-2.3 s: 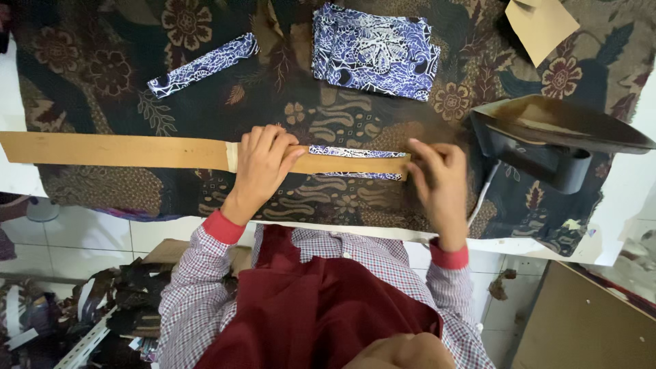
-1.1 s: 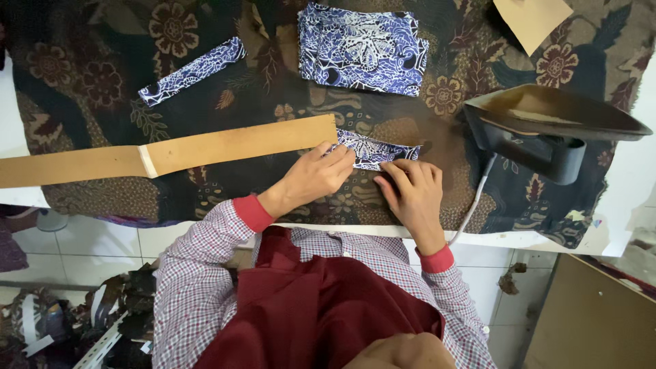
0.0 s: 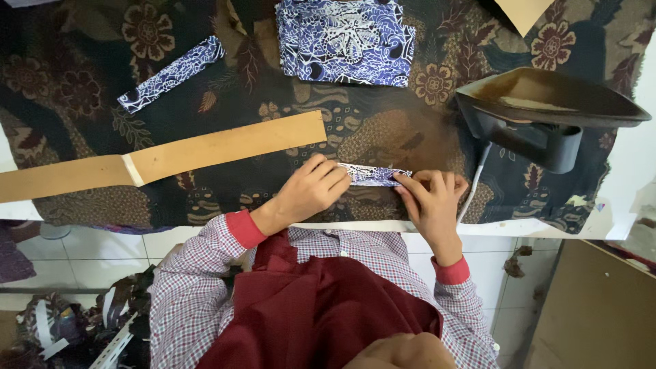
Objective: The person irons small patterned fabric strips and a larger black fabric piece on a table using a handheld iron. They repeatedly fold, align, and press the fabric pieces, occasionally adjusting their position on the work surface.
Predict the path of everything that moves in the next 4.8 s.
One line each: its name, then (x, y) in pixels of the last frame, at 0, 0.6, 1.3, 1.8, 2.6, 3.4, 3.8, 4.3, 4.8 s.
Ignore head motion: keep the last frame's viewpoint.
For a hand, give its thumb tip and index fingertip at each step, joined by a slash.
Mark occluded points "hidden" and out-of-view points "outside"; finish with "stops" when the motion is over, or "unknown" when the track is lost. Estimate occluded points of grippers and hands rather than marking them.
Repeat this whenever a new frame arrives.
handheld iron: (543, 113) (543, 113) (543, 113) (543, 113) (423, 195) (399, 194) (373, 190) (382, 188) (446, 172)
blue and white patterned fabric strip: (371, 175) (367, 174) (368, 175) (370, 175) (359, 177) (338, 179) (345, 178) (353, 177) (362, 177)
left hand: (339, 185)/(347, 175) (341, 173)/(348, 155) (341, 170)/(346, 165) (355, 183)/(371, 173) (337, 178)/(349, 167) (319, 175)/(309, 169) (315, 167)/(309, 158) (310, 183)/(320, 175) (328, 173)/(328, 166)
right hand: (399, 190)/(398, 176) (397, 175)/(408, 176) (395, 175)/(411, 177) (497, 161)/(546, 164) (404, 210)/(425, 200) (383, 209)/(406, 201) (354, 207)/(378, 201) (357, 200)/(387, 195) (445, 173)/(466, 167)

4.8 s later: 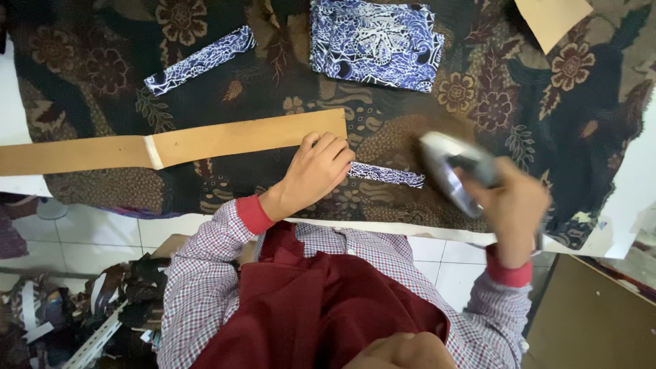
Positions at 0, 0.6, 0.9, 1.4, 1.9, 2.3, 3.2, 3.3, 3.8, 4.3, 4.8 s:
handheld iron: (466, 174) (581, 114) stops
blue and white patterned fabric strip: (379, 174) (380, 176) (344, 161) (220, 107) (195, 50) (197, 48) (194, 57) stops
blue and white patterned fabric strip: hidden hidden hidden hidden hidden hidden hidden (377, 34) (383, 43) (362, 141) (364, 152)
left hand: (347, 168)/(349, 160) (347, 169)/(353, 159) (319, 156)/(315, 150) (183, 114)/(180, 108) (147, 61)/(146, 50) (158, 65)/(144, 48) (351, 49)/(351, 47) (355, 48)/(351, 45) (369, 30)/(356, 21) (324, 145)/(325, 129) (288, 140)/(278, 107)
right hand: (462, 177)/(482, 172) (457, 173)/(480, 158) (389, 159)/(387, 150) (264, 102)/(261, 92) (234, 19)/outside (248, 16)/outside (392, 81)/(398, 50) (391, 82)/(397, 51) (401, 53)/(403, 41) (414, 158)/(396, 144) (394, 180)/(394, 159)

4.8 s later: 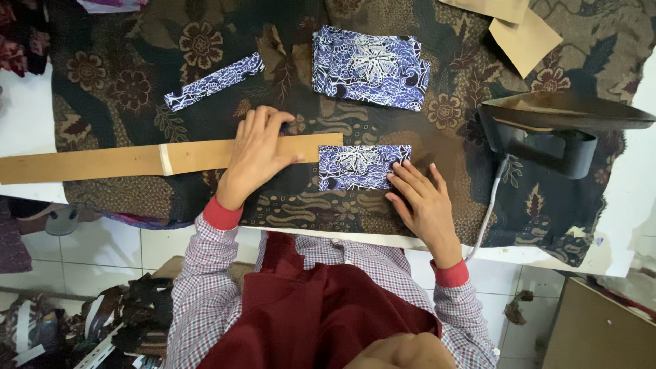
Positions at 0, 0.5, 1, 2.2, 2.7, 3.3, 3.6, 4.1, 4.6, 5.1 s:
long tan cardboard template strip: (159, 160) (187, 158) (240, 183) (242, 173) (242, 173) (243, 174) (241, 172) (236, 167) (236, 171) (235, 175)
handheld iron: (559, 128) (559, 128) (559, 128) (559, 128) (559, 128) (559, 128) (559, 128) (559, 128) (559, 128) (437, 178)
blue and white patterned fabric strip: (364, 168) (364, 169) (366, 158) (366, 186) (368, 182) (369, 180) (374, 163) stops
left hand: (295, 155)/(287, 125) (321, 142)/(318, 137) (314, 169)/(313, 155) (348, 200)/(353, 187) (356, 189)/(354, 181) (343, 168)/(362, 140) (347, 169)/(370, 151) (368, 179)/(377, 147) (365, 178)/(374, 155) (360, 178)/(371, 157)
right hand: (391, 194)/(391, 174) (388, 180)/(401, 154) (413, 175)/(418, 169) (408, 184)/(398, 171) (400, 186)/(403, 179) (398, 179)/(399, 154) (401, 176)/(395, 143) (398, 173)/(396, 153) (498, 166)/(545, 171) (429, 175)/(456, 179)

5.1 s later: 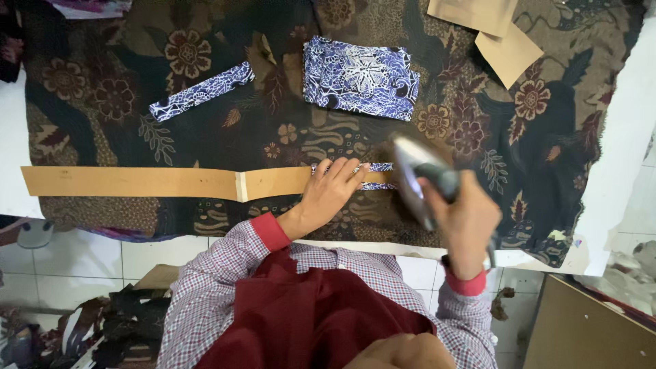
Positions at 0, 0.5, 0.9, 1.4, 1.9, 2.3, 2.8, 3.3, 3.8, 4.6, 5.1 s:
long tan cardboard template strip: (229, 184) (235, 185) (235, 186) (234, 185) (238, 185) (234, 182) (232, 187) (198, 178) (206, 164) stops
handheld iron: (430, 184) (403, 166) (366, 155) (404, 201) (365, 196) (489, 158) (522, 138) stops
blue and white patterned fabric strip: (369, 170) (343, 172) (348, 188) (355, 170) (358, 169) (355, 181) (358, 181) (358, 191) (365, 186) stops
left hand: (354, 184)/(365, 163) (333, 196)/(337, 185) (323, 195)/(318, 189) (322, 190)/(318, 184) (301, 178)/(305, 165) (309, 178)/(305, 161) (309, 174)/(309, 163) (271, 166)/(268, 164) (327, 199)/(334, 191) (335, 206)/(338, 195) (329, 189)/(333, 180)
right hand: (423, 182)/(449, 186) (382, 179)/(408, 172) (345, 172)/(366, 159) (385, 214)/(406, 209) (346, 213)/(360, 201) (499, 166)/(507, 164) (414, 194)/(422, 185) (397, 200)/(401, 196) (398, 202)/(399, 194) (387, 201)/(382, 182) (388, 187)/(393, 182)

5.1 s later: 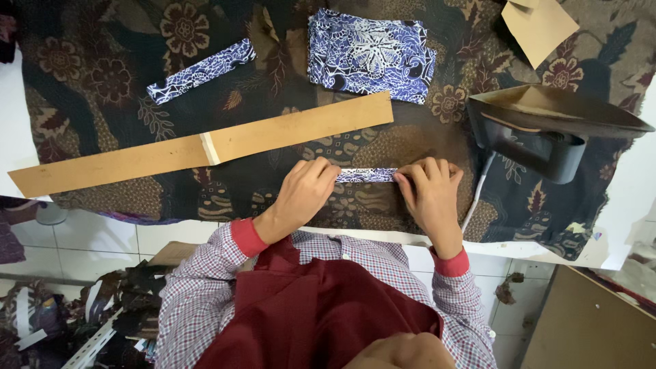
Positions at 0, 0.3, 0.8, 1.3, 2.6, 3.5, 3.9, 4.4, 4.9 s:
handheld iron: (550, 127) (550, 127) (550, 127) (549, 128) (370, 177) (400, 189) (370, 186) (398, 178) (559, 128)
blue and white patterned fabric strip: (366, 175) (365, 176) (369, 176) (368, 175) hidden (343, 176) (343, 171) (343, 166) (368, 157)
left hand: (333, 178)/(337, 170) (333, 174)/(335, 169) (350, 186)/(365, 175) (351, 186)/(368, 174) (293, 171)/(294, 165) (313, 176)/(310, 170) (312, 168)/(311, 162) (312, 176)/(318, 169) (323, 164)/(319, 152)
right hand: (396, 177)/(402, 172) (395, 176)/(406, 174) (399, 176)/(415, 168) (530, 158)/(556, 148) (347, 195)/(371, 186) (384, 205)/(403, 196) (349, 205)/(370, 195) (376, 190)/(400, 178) (572, 151)/(589, 132)

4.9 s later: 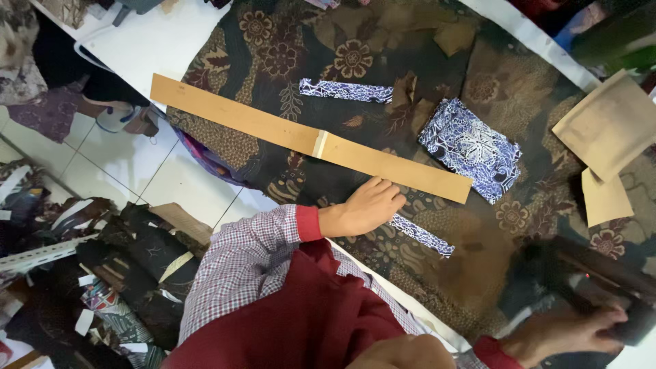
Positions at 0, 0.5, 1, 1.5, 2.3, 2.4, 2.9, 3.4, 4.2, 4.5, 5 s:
blue and white patterned fabric strip: (417, 233) (424, 245) (371, 150) (351, 88) (353, 82) (355, 90) stops
blue and white patterned fabric piece: hidden hidden hidden hidden hidden hidden (484, 151) (489, 155) (498, 151) (462, 208) (422, 240)
left hand: (391, 214)/(395, 204) (398, 226)/(400, 221) (355, 151)/(354, 144) (324, 80)/(325, 73) (319, 78)/(317, 67) (326, 72)/(323, 57) (452, 157)/(455, 153) (457, 146)/(465, 144) (490, 130)/(495, 127) (427, 200)/(440, 194) (393, 188)/(409, 162)
right hand: (612, 308)/(626, 301) (432, 270)/(453, 244) (390, 174)/(399, 139) (385, 96)/(380, 93) (417, 89)/(430, 80) (447, 110)/(462, 100) (494, 220)/(505, 216) (512, 229)/(521, 225) (522, 177)/(531, 168) (489, 246)/(486, 225) (440, 274)/(435, 253)

